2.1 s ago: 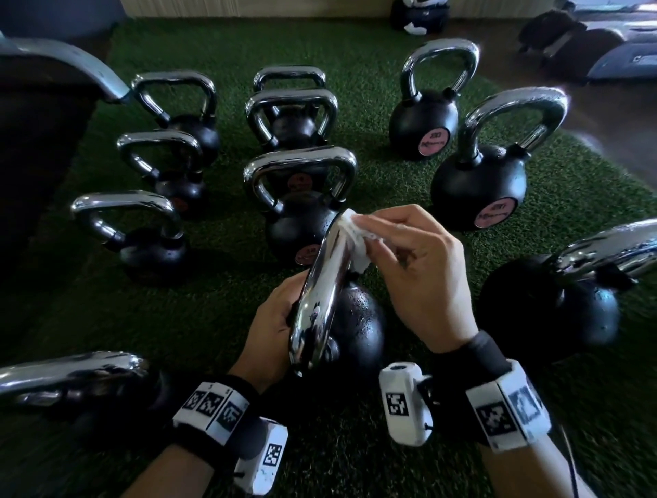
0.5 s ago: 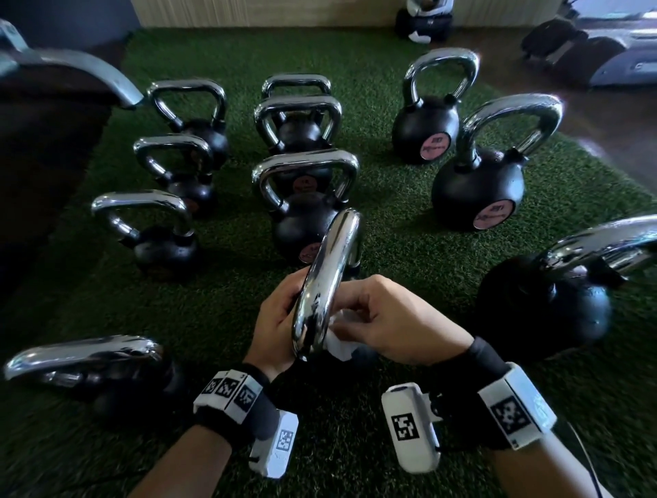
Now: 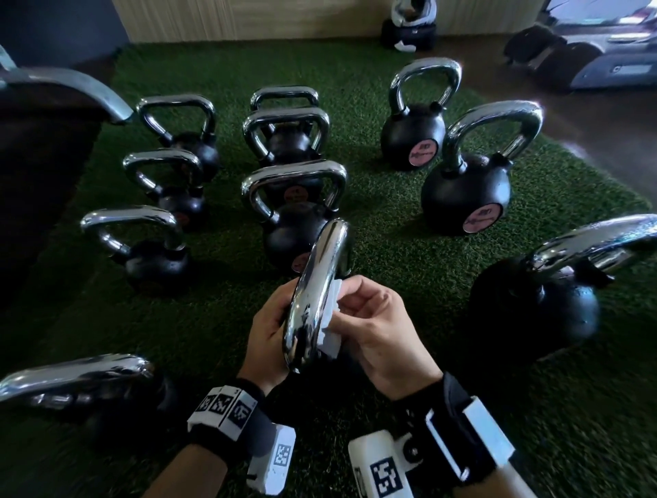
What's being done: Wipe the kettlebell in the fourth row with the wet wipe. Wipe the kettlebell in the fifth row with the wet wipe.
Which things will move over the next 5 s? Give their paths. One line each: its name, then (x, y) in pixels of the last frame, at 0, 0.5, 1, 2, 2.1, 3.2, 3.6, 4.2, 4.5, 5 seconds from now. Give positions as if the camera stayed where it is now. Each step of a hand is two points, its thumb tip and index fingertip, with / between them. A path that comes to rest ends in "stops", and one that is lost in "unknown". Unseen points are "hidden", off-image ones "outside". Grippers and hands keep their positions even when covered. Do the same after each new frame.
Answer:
white wet wipe: (331, 320) (343, 263) (349, 259) (357, 257) (359, 259) (533, 335) outside outside (645, 213) (646, 214)
black kettlebell with chrome handle: (546, 294) (546, 294) (546, 294) (546, 294) (546, 294) (546, 294) (546, 294) (546, 294) (594, 289) (575, 286)
left hand: (319, 325)/(323, 311) (317, 320)/(322, 291) (312, 315)/(320, 281) (324, 345)/(307, 258) (325, 347)/(306, 255) (497, 321)/(538, 247) (502, 324)/(496, 270) (578, 322)/(524, 281) (561, 328)/(542, 289) (564, 325)/(521, 291)
right hand: (315, 324)/(327, 302) (330, 273)/(345, 270) (337, 245)/(358, 254) (327, 276)/(326, 253) (323, 279)/(326, 257) (533, 304)/(515, 283) outside outside outside/(648, 193) outside/(642, 207)

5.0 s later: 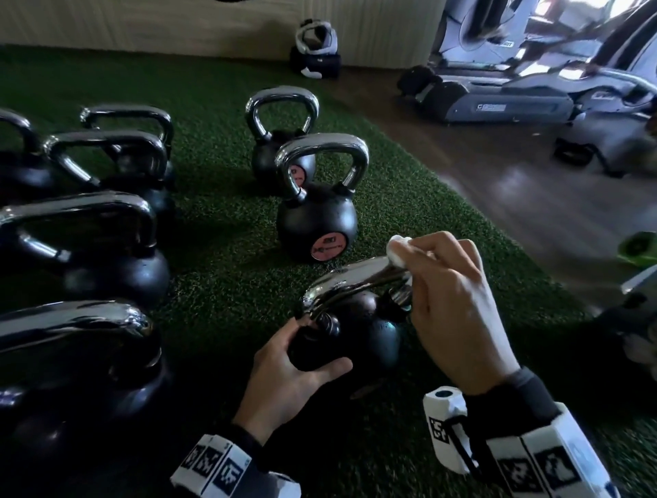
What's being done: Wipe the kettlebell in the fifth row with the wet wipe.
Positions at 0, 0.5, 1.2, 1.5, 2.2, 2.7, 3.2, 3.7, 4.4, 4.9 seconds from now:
white wet wipe: (398, 252) (429, 288) (365, 373) (355, 381) (379, 268) (308, 289) (303, 339) (306, 321) (351, 276) (354, 261)
black kettlebell with chrome handle: (349, 327) (356, 328) (358, 323) (358, 323) (376, 322) (361, 327) (360, 329) (361, 331) (364, 323) (358, 321)
left hand: (351, 366)/(325, 329) (352, 366)/(325, 320) (356, 413)/(334, 335) (362, 401)/(360, 352) (372, 271)/(369, 247) (300, 301)/(298, 279) (302, 349)/(298, 326) (311, 326)/(303, 314) (350, 268)/(353, 265) (353, 247)/(359, 243)
right hand: (419, 269)/(394, 245) (444, 269)/(431, 249) (380, 383)/(371, 369) (378, 395)/(356, 386) (378, 299)/(390, 299) (377, 298)/(390, 300) (376, 298)/(390, 295) (386, 313)/(400, 308) (379, 322)/(378, 289) (359, 312)/(368, 289)

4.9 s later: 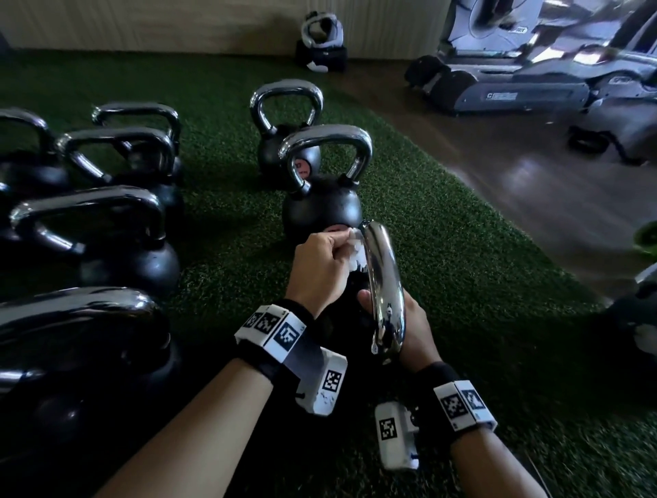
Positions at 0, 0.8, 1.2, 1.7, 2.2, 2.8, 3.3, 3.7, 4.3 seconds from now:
white wet wipe: (356, 251) (373, 264) (383, 333) (370, 365) (344, 364) (428, 373) (431, 367) (429, 309) (395, 259)
black kettlebell with chrome handle: (361, 310) (379, 316) (360, 302) (361, 304) (371, 313) (371, 313) (371, 314) (363, 304) (364, 304)
left hand: (354, 237)/(360, 233) (364, 266)/(362, 238) (370, 343)/(369, 293) (358, 365)/(367, 319) (357, 369)/(352, 329) (341, 382)/(370, 330) (399, 352)/(347, 287) (370, 349)/(357, 285) (371, 357)/(356, 282)
right hand: (362, 302)/(371, 280) (379, 304)/(376, 297) (367, 304)/(375, 301) (366, 300)/(371, 295) (370, 378)/(383, 332) (421, 386)/(436, 371) (434, 379)/(440, 352) (428, 306)/(438, 292) (399, 256)/(399, 248)

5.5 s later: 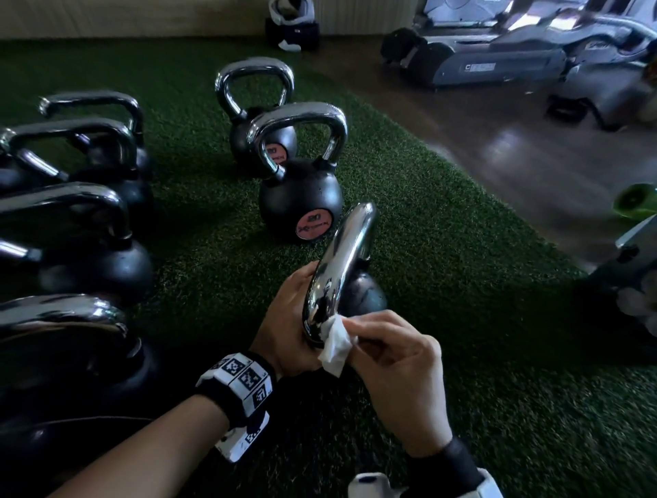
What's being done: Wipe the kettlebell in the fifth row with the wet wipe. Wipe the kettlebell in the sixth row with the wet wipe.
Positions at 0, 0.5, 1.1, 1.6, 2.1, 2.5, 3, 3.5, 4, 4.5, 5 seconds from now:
white wet wipe: (336, 343) (349, 327) (343, 326) (352, 283) (376, 230) (372, 232) (390, 231) (387, 219) (414, 239) (375, 130) (346, 107)
black kettlebell with chrome handle: hidden (338, 294) (336, 295) (338, 296) (341, 295) (343, 295) (340, 295) (344, 295) (345, 301) (345, 274) (345, 274)
right hand: (339, 343)/(341, 328) (352, 319)/(344, 305) (338, 309)/(323, 302) (346, 277)/(357, 258) (368, 234)/(382, 234) (371, 235)/(377, 234) (396, 230)/(399, 221) (372, 228)/(349, 211) (398, 243)/(386, 216) (360, 137)/(365, 111) (342, 105)/(340, 97)

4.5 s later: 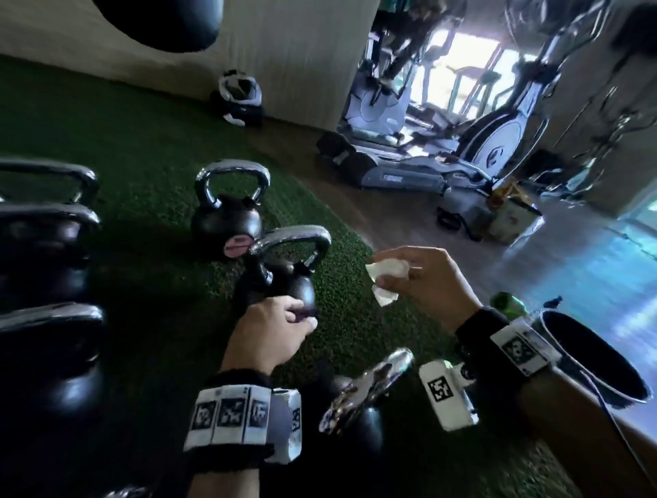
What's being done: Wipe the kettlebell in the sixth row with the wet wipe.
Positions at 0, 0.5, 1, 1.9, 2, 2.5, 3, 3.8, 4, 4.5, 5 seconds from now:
white wet wipe: (386, 278) (351, 244) (337, 225) (312, 227) (325, 229) (332, 241) (322, 260) (330, 252) (329, 244) (304, 221) (287, 223)
black kettlebell with chrome handle: (279, 279) (284, 282) (272, 289) (278, 287) (279, 286) (283, 283) (285, 282) (321, 264) (321, 264) (321, 264) (320, 259)
left hand: (316, 318)/(306, 301) (286, 298)/(256, 278) (274, 304)/(244, 282) (288, 300)/(256, 271) (289, 299)/(259, 269) (287, 300)/(265, 268) (289, 294)/(263, 278) (319, 239)/(329, 250) (322, 240)/(327, 239) (301, 228)/(305, 207) (286, 224)/(280, 216)
right hand: (375, 282)/(377, 260) (349, 243)/(345, 234) (333, 235)/(333, 213) (318, 222)/(316, 228) (328, 226)/(324, 228) (335, 235)/(335, 239) (325, 261)/(325, 258) (334, 257)/(340, 242) (324, 248)/(340, 235) (321, 274)/(316, 254) (307, 261)/(300, 259)

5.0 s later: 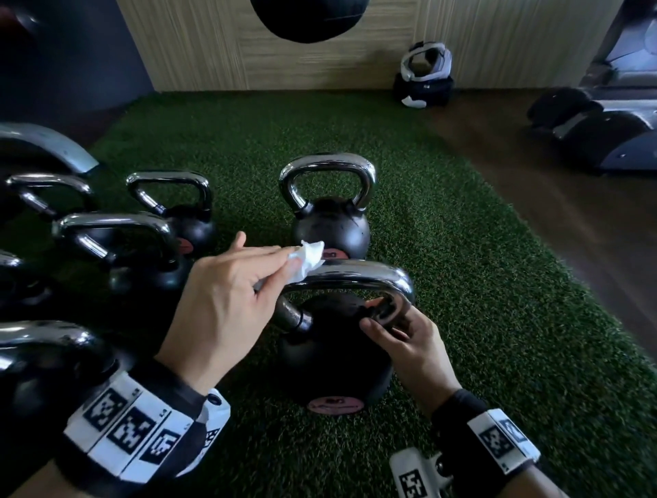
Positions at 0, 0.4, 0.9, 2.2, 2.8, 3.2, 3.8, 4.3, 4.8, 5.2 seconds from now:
white wet wipe: (304, 261) (271, 276) (258, 318) (311, 285) (312, 255) (311, 258) (300, 357) (297, 361) (315, 271) (356, 255)
black kettlebell with chrome handle: (337, 341) (336, 344) (331, 345) (322, 352) (322, 348) (324, 348) (329, 344) stops
left hand: (295, 264)/(299, 247) (255, 277)/(261, 257) (253, 313)/(267, 317) (309, 285)/(300, 304) (312, 256)/(319, 245) (300, 260)/(311, 243) (306, 356)/(305, 358) (307, 357)/(309, 347) (313, 268)/(317, 265) (354, 235)/(370, 249)
right hand: (364, 321)/(367, 309) (366, 322)/(367, 308) (363, 324)/(370, 311) (346, 331)/(353, 299) (346, 336)/(353, 300) (348, 335)/(354, 300) (349, 336)/(355, 302) (360, 310)/(360, 292) (334, 299)/(329, 246) (366, 260)/(364, 246)

